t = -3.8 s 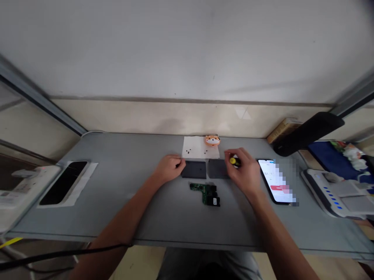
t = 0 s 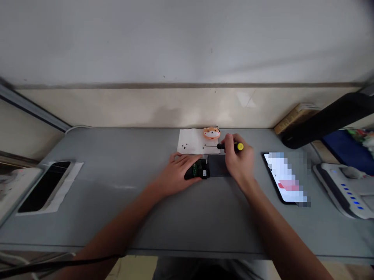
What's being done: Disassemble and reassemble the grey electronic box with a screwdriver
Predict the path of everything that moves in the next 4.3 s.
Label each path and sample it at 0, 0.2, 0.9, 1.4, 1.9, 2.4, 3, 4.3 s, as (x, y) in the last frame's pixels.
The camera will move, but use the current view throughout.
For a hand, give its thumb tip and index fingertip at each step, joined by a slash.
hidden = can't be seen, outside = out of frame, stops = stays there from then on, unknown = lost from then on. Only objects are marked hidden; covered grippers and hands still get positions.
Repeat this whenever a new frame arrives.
black and yellow screwdriver: (228, 146) (224, 148) (226, 147) (231, 147) (226, 151) (222, 150) (222, 152) (215, 150)
left hand: (201, 177)/(201, 158) (199, 177)/(200, 158) (197, 177)/(191, 170) (198, 177)/(193, 169) (193, 163)/(195, 164) (196, 165)/(197, 164) (201, 179)/(200, 157) (200, 175)/(197, 170)
right hand: (227, 133)/(222, 147) (222, 134)/(219, 149) (233, 127)/(223, 145) (240, 126)/(228, 145) (234, 132)/(225, 150) (224, 139)/(224, 145) (215, 144)/(218, 150) (203, 143)/(210, 149)

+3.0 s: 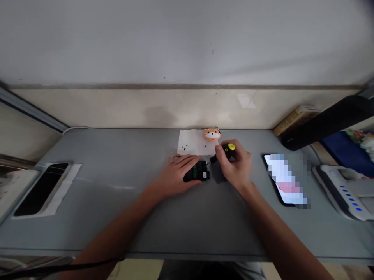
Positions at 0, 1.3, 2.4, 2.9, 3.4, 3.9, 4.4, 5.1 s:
black and yellow screwdriver: (223, 153) (217, 152) (216, 147) (219, 147) (219, 148) (224, 147) (222, 147) (229, 138)
left hand: (201, 180)/(201, 158) (200, 176)/(198, 171) (198, 177)/(198, 171) (201, 176)/(202, 169) stops
right hand: (216, 145)/(219, 152) (205, 145)/(211, 151) (228, 130)/(214, 141) (232, 130)/(218, 140) (230, 131)/(215, 144) (239, 129)/(221, 140) (235, 130)/(219, 141) (232, 131)/(228, 137)

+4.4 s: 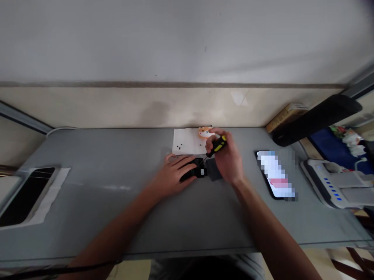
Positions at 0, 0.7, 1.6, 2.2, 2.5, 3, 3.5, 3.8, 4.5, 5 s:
black and yellow screwdriver: (216, 147) (223, 138) (213, 143) (210, 145) (206, 147) (204, 148) (203, 149) (201, 150) (195, 143) (204, 143)
left hand: (195, 175)/(197, 167) (194, 174)/(197, 168) (182, 156)/(183, 156) (176, 154)/(178, 145) (174, 154)/(179, 152) (179, 159)/(184, 161) stops
right hand: (229, 131)/(213, 140) (226, 131)/(222, 136) (222, 131)/(214, 140) (215, 135)/(210, 140) (207, 139)/(206, 144) (206, 139)/(206, 145) (203, 142)/(203, 146) (199, 145)/(202, 148) (202, 128)/(195, 138) (204, 126)/(202, 138)

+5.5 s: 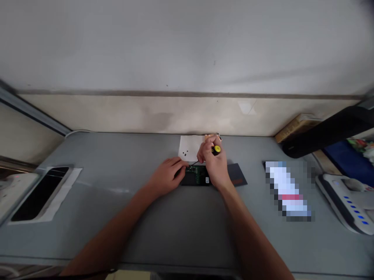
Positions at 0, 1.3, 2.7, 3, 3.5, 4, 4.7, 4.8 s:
black and yellow screwdriver: (212, 152) (254, 162) (221, 178) (244, 157) (213, 156) (219, 154) (223, 162) (223, 162)
grey box base tray: (193, 177) (193, 177) (184, 178) (184, 181) (192, 178) (202, 176) stops
grey vented box cover: (234, 175) (234, 175) (203, 178) (204, 177) (205, 177) (202, 169) stops
left hand: (183, 167)/(189, 168) (189, 181)/(191, 165) (189, 191)/(197, 161) (192, 190)/(198, 169) (192, 183)/(195, 171) (187, 168)/(191, 173) (184, 175)/(192, 168) (183, 175)/(191, 170)
right hand: (209, 136)/(208, 147) (232, 156)/(225, 154) (211, 181)/(206, 174) (266, 140)/(238, 151) (213, 155)/(212, 153) (227, 147)/(220, 153) (232, 146)/(223, 159) (231, 146)/(223, 159)

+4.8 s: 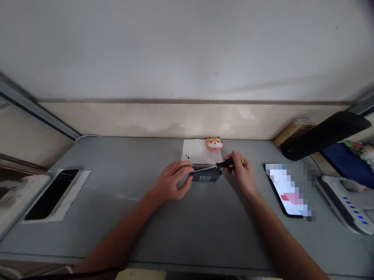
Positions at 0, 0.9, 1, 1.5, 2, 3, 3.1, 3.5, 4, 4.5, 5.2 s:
black and yellow screwdriver: (224, 163) (213, 160) (213, 158) (212, 159) (219, 159) (218, 160) (219, 160) (220, 160) (232, 159) (236, 166) (238, 165)
grey box base tray: (205, 177) (205, 178) (205, 178) (202, 178) (194, 177) (196, 177) (196, 177) (196, 178) (198, 179) hidden hidden
grey vented box cover: (206, 171) (205, 170) (206, 171) (203, 171) (196, 171) (200, 171) (199, 170) (200, 171) (201, 171) (203, 172) (205, 172)
left hand: (187, 177)/(195, 172) (190, 175)/(194, 176) (189, 175)/(194, 176) (185, 174)/(190, 176) (178, 171)/(184, 172) (186, 174)/(194, 171) (186, 174)/(194, 170) (185, 175)/(196, 171) (188, 175)/(196, 171) (198, 173)/(201, 173) (198, 173)/(202, 172)
right hand: (232, 148)/(224, 161) (213, 158)/(211, 157) (212, 159)/(210, 157) (212, 160)/(209, 158) (221, 154)/(217, 158) (222, 153)/(218, 159) (223, 152)/(219, 159) (225, 152)/(220, 159) (242, 146)/(231, 157) (241, 152)/(238, 163) (244, 152)/(241, 162)

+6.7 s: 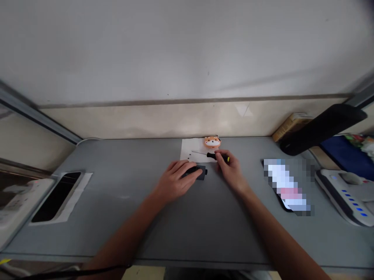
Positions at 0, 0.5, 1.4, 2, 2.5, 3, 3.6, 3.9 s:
black and yellow screwdriver: (214, 156) (214, 156) (229, 153) (234, 156) (226, 160) stops
grey box base tray: hidden (192, 175) (206, 179) (205, 174) hidden hidden hidden hidden
grey vented box cover: (198, 170) (193, 168) (217, 177) (208, 182) (205, 172) stops
left hand: (193, 173)/(201, 172) (178, 174)/(190, 166) (195, 180)/(199, 169) (194, 179)/(198, 172) (188, 164)/(195, 172) (182, 169)/(193, 167) stops
right hand: (215, 152)/(214, 155) (216, 151)/(214, 156) (237, 143)/(230, 152) (241, 143)/(237, 152) (234, 144)/(227, 158) stops

